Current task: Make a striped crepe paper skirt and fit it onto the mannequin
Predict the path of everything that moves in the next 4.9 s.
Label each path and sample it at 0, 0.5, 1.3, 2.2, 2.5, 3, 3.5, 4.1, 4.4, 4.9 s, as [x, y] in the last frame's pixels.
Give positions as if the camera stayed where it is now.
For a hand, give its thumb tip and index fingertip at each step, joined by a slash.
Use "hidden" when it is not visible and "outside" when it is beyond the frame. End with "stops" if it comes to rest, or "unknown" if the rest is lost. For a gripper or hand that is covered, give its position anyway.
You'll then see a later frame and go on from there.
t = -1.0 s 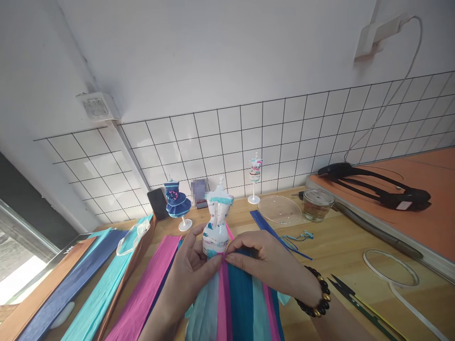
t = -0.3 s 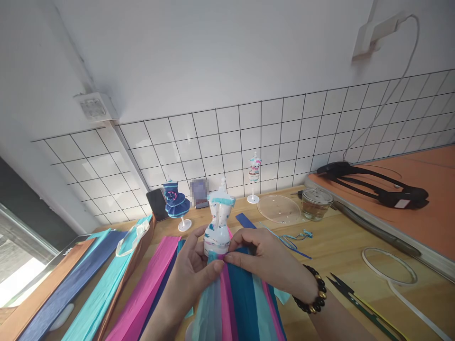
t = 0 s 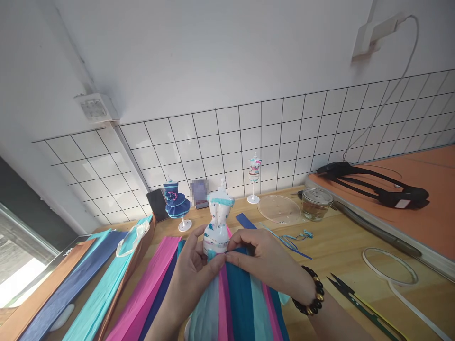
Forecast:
striped crepe paper skirt: [235, 299] [230, 300] [227, 300] [230, 300] [233, 300] [232, 299] [235, 300] [228, 296] stops
left hand: [224, 251]/[212, 225] [220, 250]/[210, 224] [220, 254]/[221, 234] [219, 254]/[219, 234] [219, 255]/[222, 235] [221, 253]/[228, 228] [219, 252]/[209, 221] [223, 253]/[214, 224] [223, 253]/[214, 225] [217, 253]/[203, 220]
right hand: [226, 255]/[229, 257] [227, 257]/[227, 259] [229, 265]/[225, 270] [228, 263]/[227, 264] [227, 263]/[230, 263] [228, 263]/[236, 258] [226, 261]/[232, 257] [228, 257]/[231, 257] [229, 258]/[230, 260] [227, 261]/[229, 262]

